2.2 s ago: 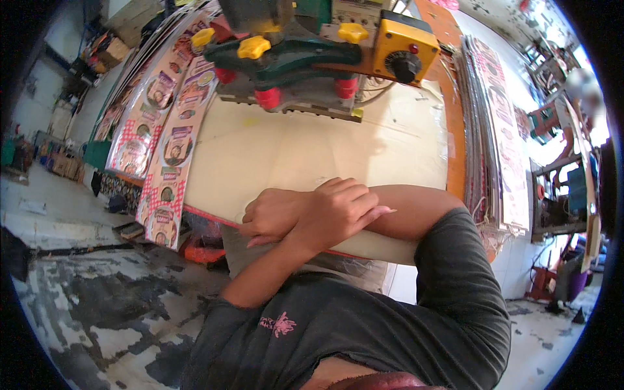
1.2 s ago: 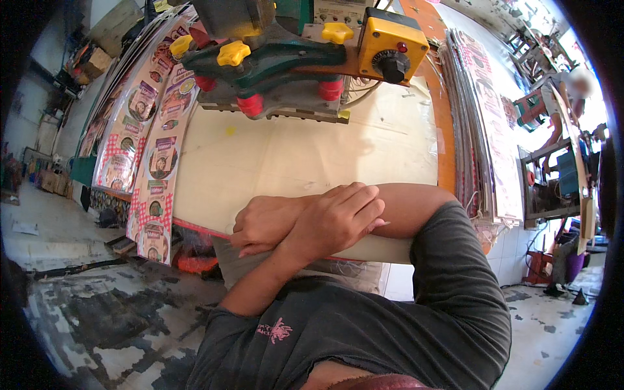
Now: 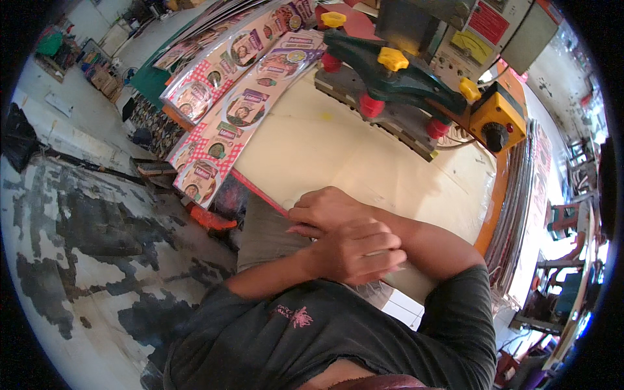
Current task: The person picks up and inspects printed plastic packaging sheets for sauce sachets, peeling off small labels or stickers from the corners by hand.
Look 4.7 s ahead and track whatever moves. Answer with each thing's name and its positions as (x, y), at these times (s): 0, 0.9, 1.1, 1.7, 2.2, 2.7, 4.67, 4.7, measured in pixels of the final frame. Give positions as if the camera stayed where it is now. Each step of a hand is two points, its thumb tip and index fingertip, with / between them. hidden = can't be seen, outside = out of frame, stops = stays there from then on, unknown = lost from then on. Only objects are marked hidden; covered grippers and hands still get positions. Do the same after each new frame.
long pink Mahsuri sauce sachet packaging sheet: (250, 46) (250, 46) (250, 46) (250, 46) (250, 45) (251, 52) (223, 164) (226, 163)
left hand: (392, 264)/(399, 253) (220, 172)/(218, 153) (220, 164)/(217, 145) (182, 111)/(169, 102) (181, 110)/(171, 105) (196, 107)/(192, 105) (128, 198)/(136, 192) (128, 198)/(136, 192)
right hand: (298, 234)/(305, 222) (298, 232)/(305, 219) (298, 232)/(303, 220) (297, 231)/(304, 218) (296, 230)/(307, 219) (297, 230)/(307, 219) (315, 160)/(305, 193) (316, 158)/(305, 192)

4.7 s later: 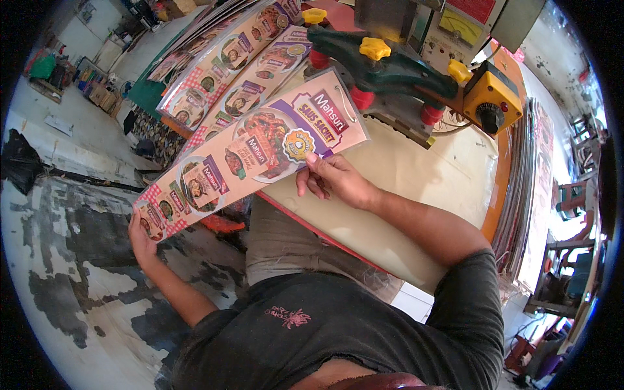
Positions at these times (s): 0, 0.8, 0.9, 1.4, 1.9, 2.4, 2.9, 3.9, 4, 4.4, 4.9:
long pink Mahsuri sauce sachet packaging sheet: (224, 168) (209, 188) (210, 192) (267, 208) (316, 243) (333, 229) (313, 221) (298, 219) (297, 220) (295, 220) (287, 218)
left hand: (133, 210)/(141, 204) (88, 258)/(85, 208) (85, 258)/(79, 214) (139, 291)/(139, 295) (153, 332)/(162, 345) (202, 326)/(208, 328) (194, 311)/(199, 313) (193, 305)/(199, 308) (194, 305)/(200, 309) stops
right hand: (310, 155)/(303, 189) (308, 160)/(297, 185) (313, 157)/(300, 183) (285, 245)/(315, 266) (319, 292)/(300, 273) (313, 287)/(286, 275) (318, 288)/(286, 264) (318, 287)/(286, 265) (318, 287)/(289, 266) (319, 284)/(300, 268) (320, 286)/(298, 268)

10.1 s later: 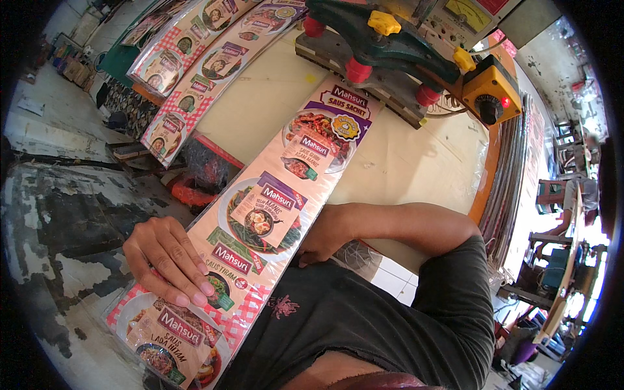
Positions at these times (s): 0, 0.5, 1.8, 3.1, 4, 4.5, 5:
long pink Mahsuri sauce sachet packaging sheet: (276, 200) (277, 199) (222, 171) (183, 126) (125, 140) (120, 147) (115, 150)
left hand: (174, 298)/(182, 300) (173, 296)/(181, 300) (106, 219)/(112, 220) (155, 180)/(147, 139) (134, 170)/(120, 154) (129, 172)/(115, 156) (126, 175)/(108, 159)
right hand: (305, 265)/(278, 245) (305, 265)/(278, 244) (307, 265)/(310, 246) (281, 163)/(267, 122) (286, 142)/(299, 127) (292, 135)/(294, 132) (293, 135)/(292, 133)

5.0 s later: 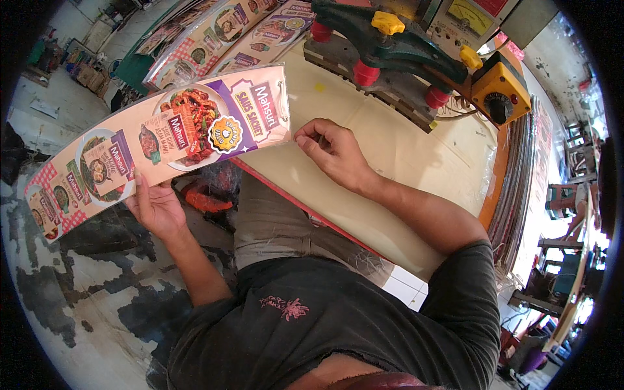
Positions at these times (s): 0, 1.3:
long pink Mahsuri sauce sachet packaging sheet: (129, 155) (113, 165)
left hand: (140, 179)/(123, 163) (111, 188)/(106, 174)
right hand: (303, 142)/(303, 140) (298, 187)/(301, 178)

